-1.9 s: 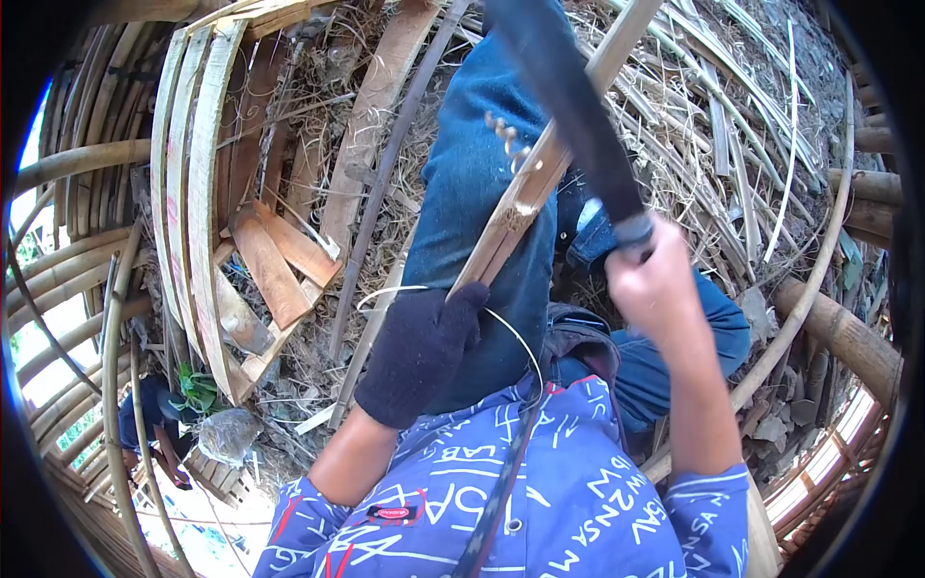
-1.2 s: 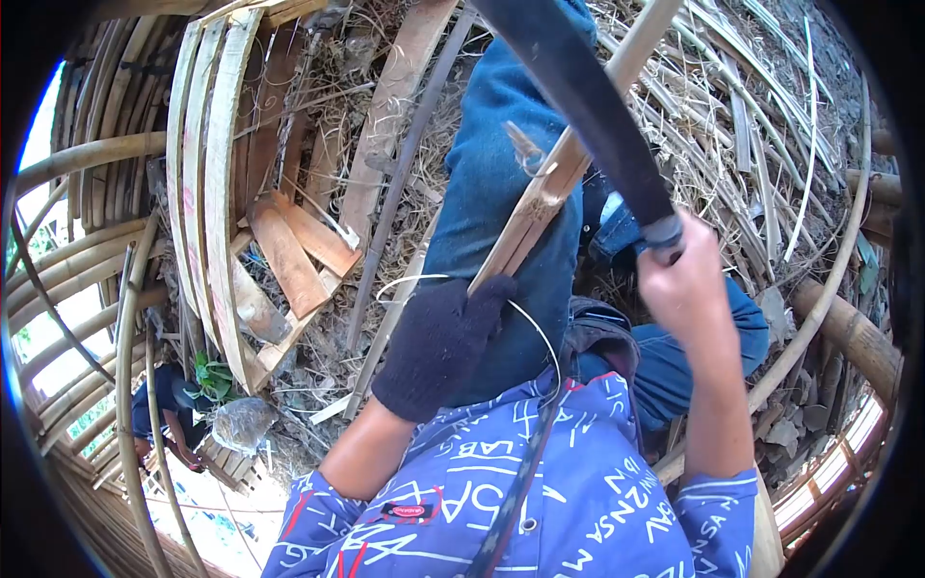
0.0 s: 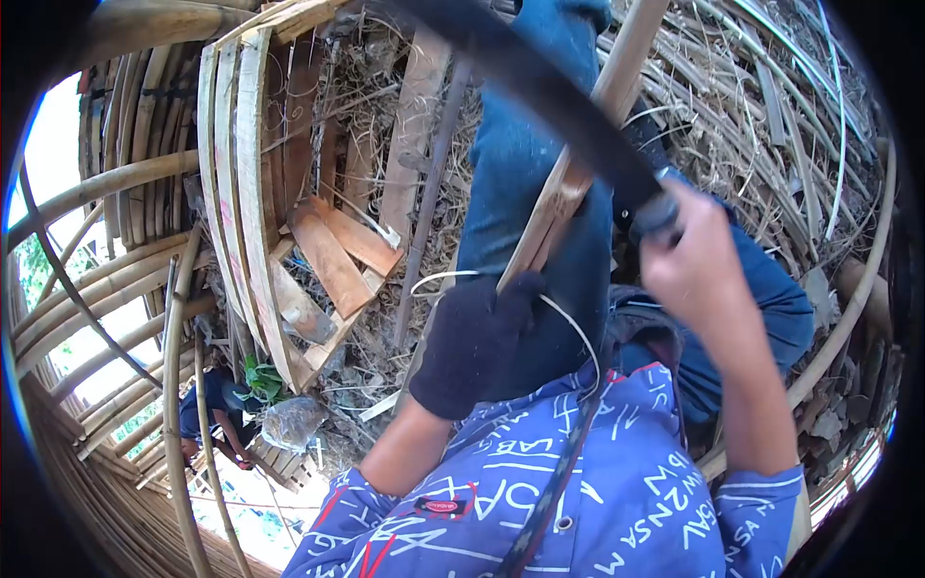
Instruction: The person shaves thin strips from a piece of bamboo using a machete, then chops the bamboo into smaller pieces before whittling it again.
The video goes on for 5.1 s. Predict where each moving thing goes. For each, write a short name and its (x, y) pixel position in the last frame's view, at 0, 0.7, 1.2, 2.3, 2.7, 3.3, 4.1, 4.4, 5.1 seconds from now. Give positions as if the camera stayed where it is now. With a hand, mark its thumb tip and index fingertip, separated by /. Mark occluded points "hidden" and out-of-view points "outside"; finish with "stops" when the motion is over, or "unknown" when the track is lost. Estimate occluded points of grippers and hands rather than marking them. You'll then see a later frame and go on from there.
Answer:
long steel machete: (564, 107) (671, 80) (796, 90) (798, 156) (798, 155) (835, 124) outside (545, 10) (488, 12)
long split bamboo strip: (555, 207) (545, 202) (538, 202) (516, 204) (503, 241) (503, 225) (510, 227) (496, 236) (461, 272)
left hand: (530, 280)/(518, 316) (519, 263)/(507, 322) (502, 255)/(490, 319) (462, 270)/(446, 246) (508, 261)/(474, 255) (511, 241)/(477, 258) (523, 228)/(494, 257) (517, 225)/(498, 240) (491, 224)/(486, 239)
right hand: (654, 231)/(645, 204) (704, 289)/(717, 264) (786, 198)/(793, 211) (770, 204)/(773, 214) (770, 204)/(771, 215) (761, 227)/(778, 227) (635, 176)/(650, 156) (626, 178)/(642, 166) (613, 133)/(629, 132)

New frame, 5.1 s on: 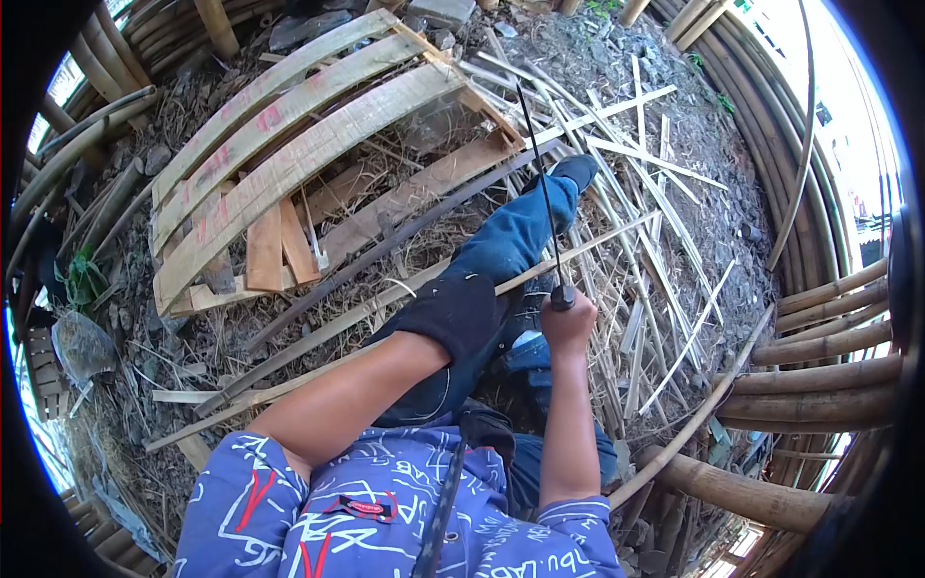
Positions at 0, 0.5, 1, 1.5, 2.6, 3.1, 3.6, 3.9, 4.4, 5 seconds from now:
long steel machete: (545, 195) (641, 202) (631, 252) (553, 236) (636, 326) (623, 316) (639, 335) (672, 376) (741, 397) (673, 396)
long split bamboo strip: (455, 309) (442, 320) (488, 287) (508, 278) (516, 266) (511, 260) (508, 259) (563, 302) (586, 281) (629, 288)
left hand: (507, 292)/(478, 300) (486, 306)/(464, 312) (501, 289)/(467, 297) (492, 300)/(478, 294) (489, 290)/(471, 284) (470, 286)/(481, 269) (463, 285)/(471, 267) (567, 322)/(518, 295) (604, 342)/(596, 321) (617, 340)/(617, 329)
right hand: (552, 291)/(559, 295) (623, 282)/(623, 288) (572, 325)/(574, 338) (583, 319)/(586, 322) (585, 379)/(587, 389) (585, 376)/(588, 388) (582, 376)/(581, 388) (607, 396)/(606, 404) (660, 450)/(659, 459) (632, 476)/(644, 476)

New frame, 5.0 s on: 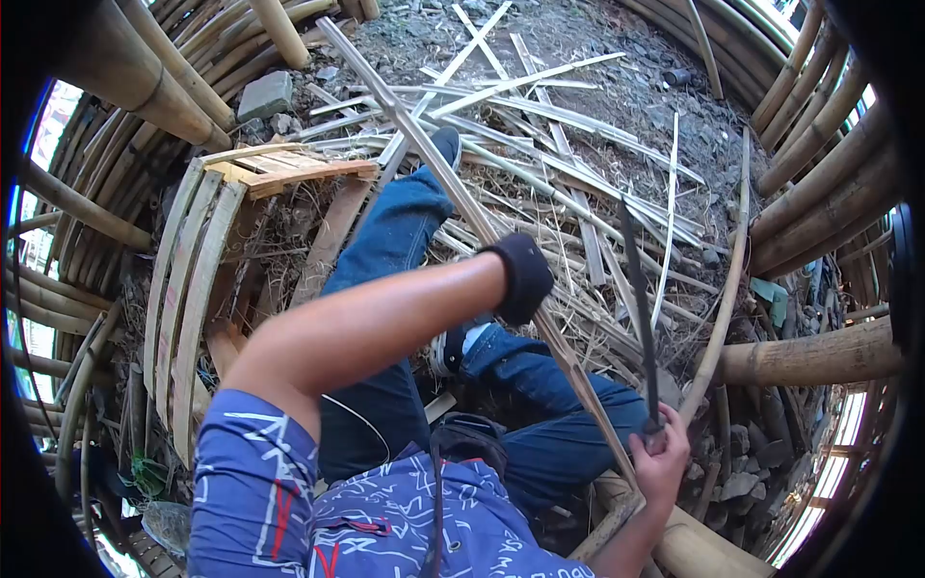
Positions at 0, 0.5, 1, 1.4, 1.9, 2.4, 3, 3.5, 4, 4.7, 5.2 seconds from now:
long steel machete: (642, 318) (552, 301) (549, 282) (541, 296) (459, 283) (514, 287) (383, 299) (364, 286) (375, 263) (364, 266) (369, 278)
long split bamboo strip: (494, 243) (446, 206) (471, 161) (492, 242) (439, 241) (430, 265) (382, 345) (378, 334) (388, 322) (375, 332) (381, 323)
left hand: (515, 304)/(511, 291) (467, 246)/(460, 237) (482, 184)/(486, 169) (491, 331)/(476, 313) (477, 374)/(487, 357) (457, 360)/(464, 358) (373, 360)/(368, 377) (371, 359)/(364, 350) (375, 341)/(368, 341) (371, 356)/(367, 354) (374, 349)/(371, 344)
right hand: (633, 435)/(651, 427) (579, 406)/(592, 395) (550, 393)/(555, 377) (513, 382)/(513, 367) (457, 408)/(466, 359) (458, 411)/(474, 360) (456, 395)/(469, 382) (462, 345)/(472, 336) (469, 323)/(482, 320) (466, 321)/(478, 315) (483, 325)/(496, 317)

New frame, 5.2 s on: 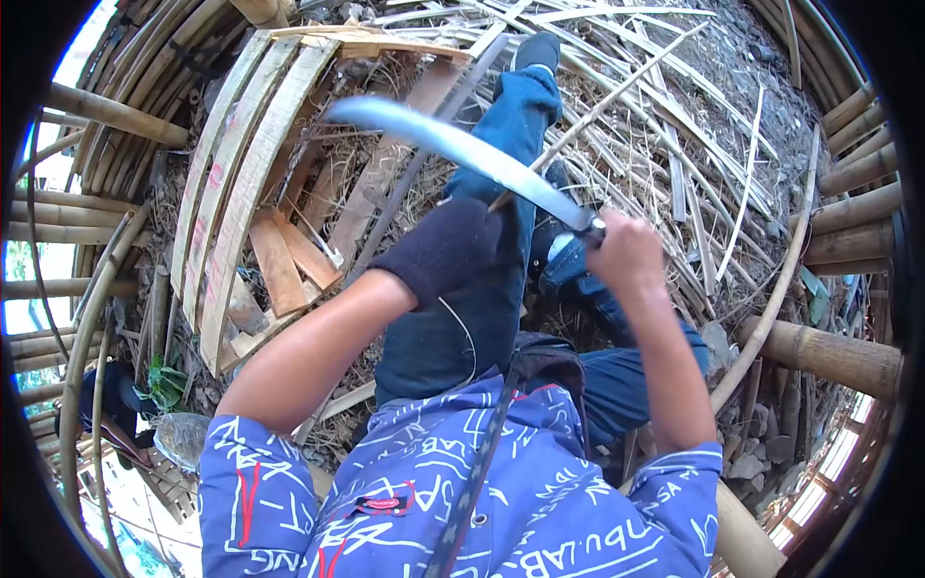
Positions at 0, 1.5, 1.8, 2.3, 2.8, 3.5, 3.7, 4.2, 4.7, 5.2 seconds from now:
long steel machete: (480, 156) (528, 145) (477, 142) (557, 122) (491, 136) (570, 128) (571, 125) (548, 114) (522, 119) (564, 106)
long split bamboo strip: (497, 204) (496, 198) (488, 200) (486, 202) (484, 201) (477, 204) (473, 202) stops
left hand: (486, 232)/(480, 228) (484, 225)/(478, 221) (477, 228)/(469, 225) (483, 227)/(474, 223) (473, 229)/(468, 224) (460, 234)/(469, 216) (459, 230)/(469, 213) (460, 228)/(466, 211) (462, 228)/(471, 209) (463, 226)/(463, 216)
right hand: (602, 227)/(616, 221) (584, 255)/(607, 251) (562, 231)/(589, 226) (597, 204)/(622, 208) (582, 211)/(611, 215) (606, 189)/(628, 201) (608, 187)/(625, 210) (602, 189)/(628, 190) (577, 203)/(606, 207) (604, 170)/(632, 187)

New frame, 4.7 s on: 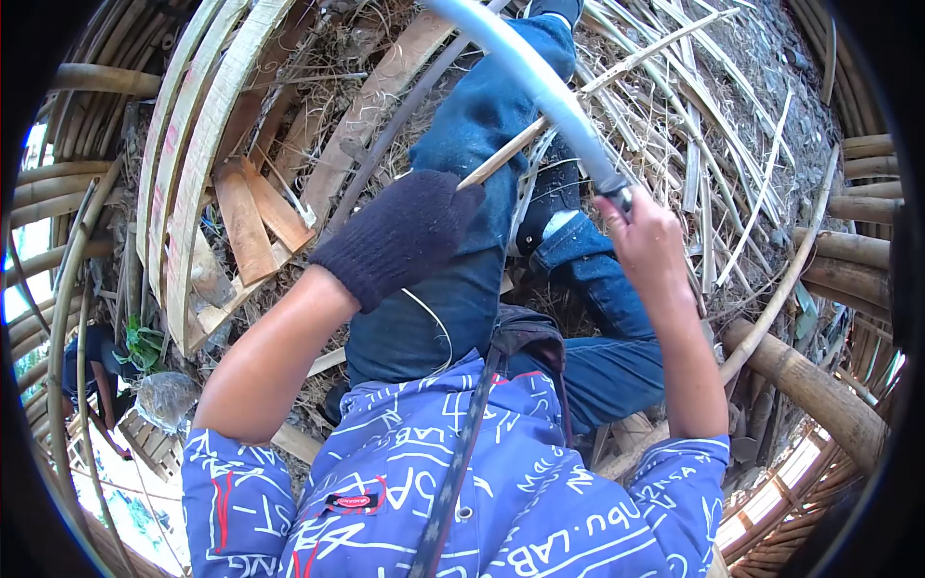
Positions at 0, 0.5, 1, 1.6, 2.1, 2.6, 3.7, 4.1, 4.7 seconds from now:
long steel machete: (541, 82) (593, 74) (597, 76) (591, 59) (473, 82) (636, 79) (615, 26) (605, 50) (551, 40)
long split bamboo strip: (471, 179) (471, 177) (462, 182) (468, 177) (456, 174) (471, 162) (485, 140) (497, 131) (495, 129)
left hand: (450, 217)/(463, 192) (452, 215)/(452, 200) (445, 216)/(455, 194) (448, 213)/(456, 192) (442, 208)/(450, 191) (441, 201)/(440, 194) (438, 187)/(416, 197) (422, 190)/(411, 198) (422, 194)/(427, 178)
right hand: (594, 198)/(625, 205) (630, 161)/(657, 184) (626, 163)/(643, 185) (624, 166)/(641, 185) (586, 168)/(619, 182) (654, 156)/(661, 196) (667, 137)/(690, 164) (666, 145)/(690, 168) (620, 166)/(637, 188)

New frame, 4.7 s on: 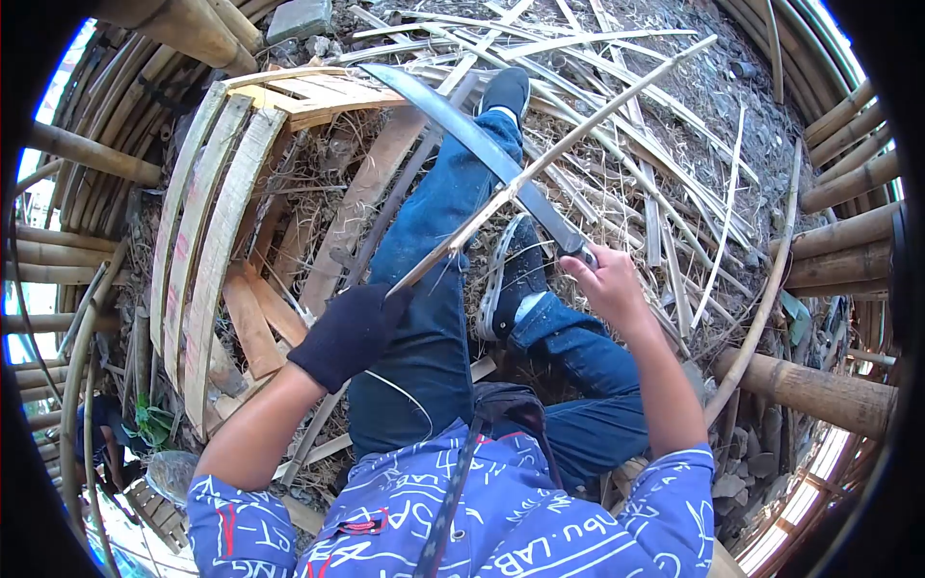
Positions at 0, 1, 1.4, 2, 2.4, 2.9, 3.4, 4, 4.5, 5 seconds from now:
long steel machete: (488, 153) (504, 162) (482, 156) (536, 140) (572, 123) (522, 151) (580, 120) (650, 113) (679, 117) (664, 120)
long split bamboo strip: (448, 247) (439, 258) (428, 250) (432, 252) (463, 225) (459, 226) (462, 231) (501, 213) (527, 200) (545, 185)
left hand: (395, 308)/(399, 294) (404, 302)/(402, 295) (389, 299)/(395, 283) (397, 300)/(397, 289) (395, 305)/(395, 297) (390, 301)/(389, 292) (394, 303)/(397, 293) (378, 306)/(373, 302) (354, 301)/(349, 302) (344, 300)/(339, 303)
right hand: (559, 258)/(581, 270) (582, 241)/(621, 245) (547, 252)/(573, 271) (592, 235)/(619, 258) (601, 237)/(604, 270) (604, 226)/(634, 238) (608, 222)/(633, 242) (661, 195)/(676, 224) (684, 195)/(687, 228) (674, 212)/(680, 238)

